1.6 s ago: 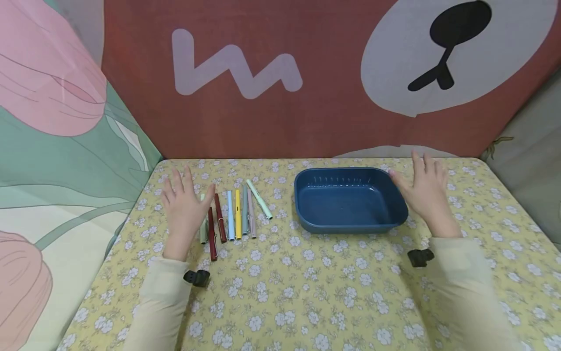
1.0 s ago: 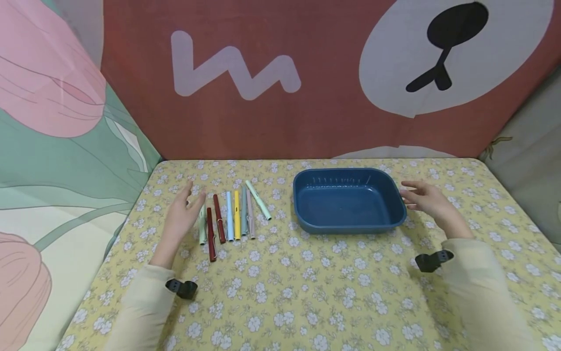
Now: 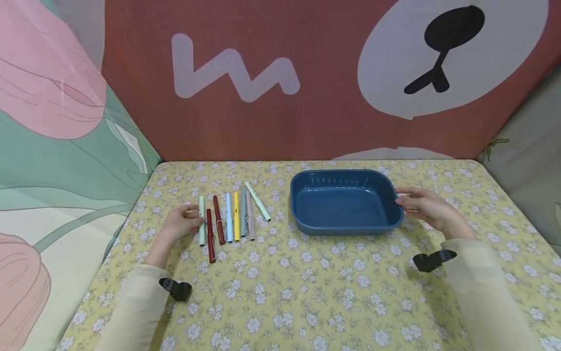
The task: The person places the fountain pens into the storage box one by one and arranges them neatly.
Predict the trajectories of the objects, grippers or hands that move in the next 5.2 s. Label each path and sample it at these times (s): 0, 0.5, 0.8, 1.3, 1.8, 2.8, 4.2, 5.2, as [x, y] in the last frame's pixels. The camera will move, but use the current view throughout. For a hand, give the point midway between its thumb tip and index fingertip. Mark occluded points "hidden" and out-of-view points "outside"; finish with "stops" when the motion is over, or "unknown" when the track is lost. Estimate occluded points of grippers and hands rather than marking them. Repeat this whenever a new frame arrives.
blue plastic storage box: [346, 202] [338, 202] [336, 202] [328, 202] [328, 202] [328, 203] [322, 203] [320, 204]
pale green fountain pen: [202, 220] [201, 221] [200, 221] [199, 217] [206, 207] [271, 192] [327, 196] [344, 203]
left hand: [203, 213] [204, 216] [203, 216] [201, 211] [208, 201] [274, 186] [329, 190] [348, 201]
right hand: [398, 193] [390, 194] [387, 194] [379, 194] [378, 194] [379, 194] [370, 192] [369, 192]

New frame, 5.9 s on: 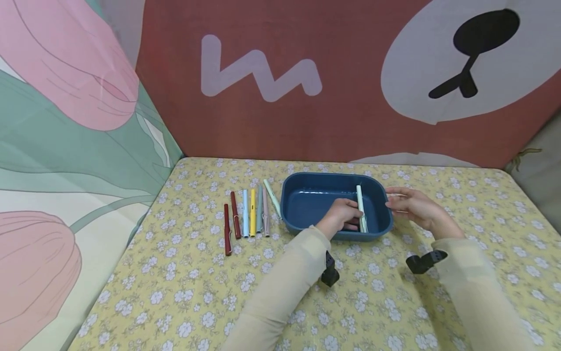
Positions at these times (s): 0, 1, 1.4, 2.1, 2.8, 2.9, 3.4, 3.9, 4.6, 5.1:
left hand: [365, 210] [366, 214] [365, 215] [362, 215] [362, 211] [362, 211] [358, 206] [329, 191] [287, 174] [267, 178]

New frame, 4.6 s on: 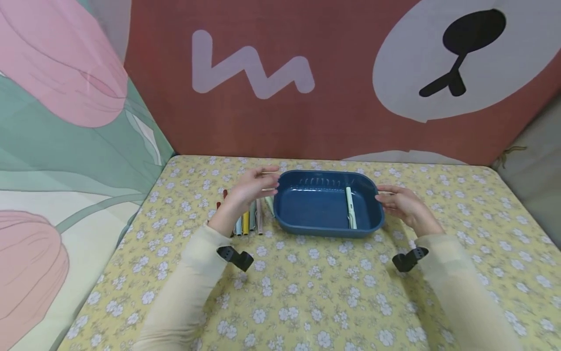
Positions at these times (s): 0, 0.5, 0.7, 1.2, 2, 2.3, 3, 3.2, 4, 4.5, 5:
left hand: [280, 172] [260, 176] [255, 179] [240, 189] [220, 201] [218, 205] [219, 212] [220, 213] [221, 212] [221, 214] [217, 209]

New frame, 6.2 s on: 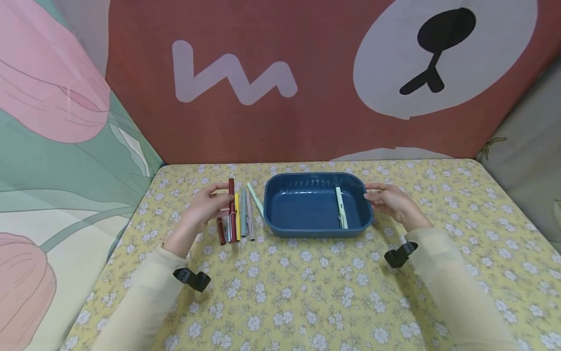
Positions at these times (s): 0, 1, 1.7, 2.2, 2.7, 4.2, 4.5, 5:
dark red fountain pen: [232, 210] [270, 197] [294, 192] [312, 194] [321, 200] [333, 205] stops
left hand: [233, 191] [270, 179] [295, 179] [311, 179] [323, 187] [335, 199] [337, 203] [339, 207]

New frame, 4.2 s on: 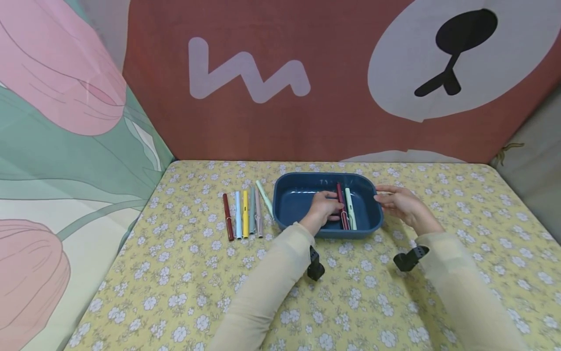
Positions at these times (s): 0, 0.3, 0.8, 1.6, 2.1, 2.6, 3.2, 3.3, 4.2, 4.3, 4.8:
left hand: [344, 200] [346, 204] [348, 208] [344, 212] [341, 208] [335, 199] [314, 192] [310, 192] [263, 183] [256, 184] [232, 191]

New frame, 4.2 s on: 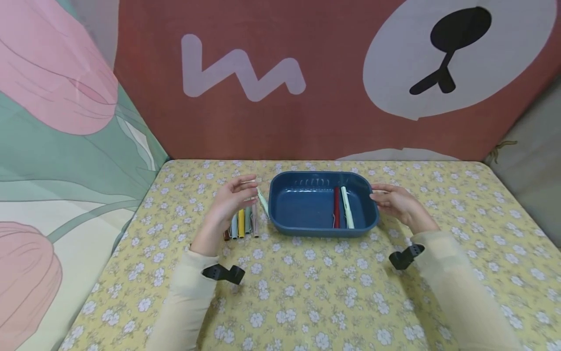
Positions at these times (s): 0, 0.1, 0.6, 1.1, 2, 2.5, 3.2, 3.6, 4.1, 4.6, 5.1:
dark red fountain pen: [224, 222] [224, 222] [224, 222] [224, 222] [224, 222] [224, 222] [225, 217] [225, 217] [224, 217] [218, 208] [229, 194]
left hand: [258, 183] [252, 184] [228, 191] [220, 198] [220, 211] [221, 211] [227, 215] [227, 216] [227, 215] [220, 206] [229, 193]

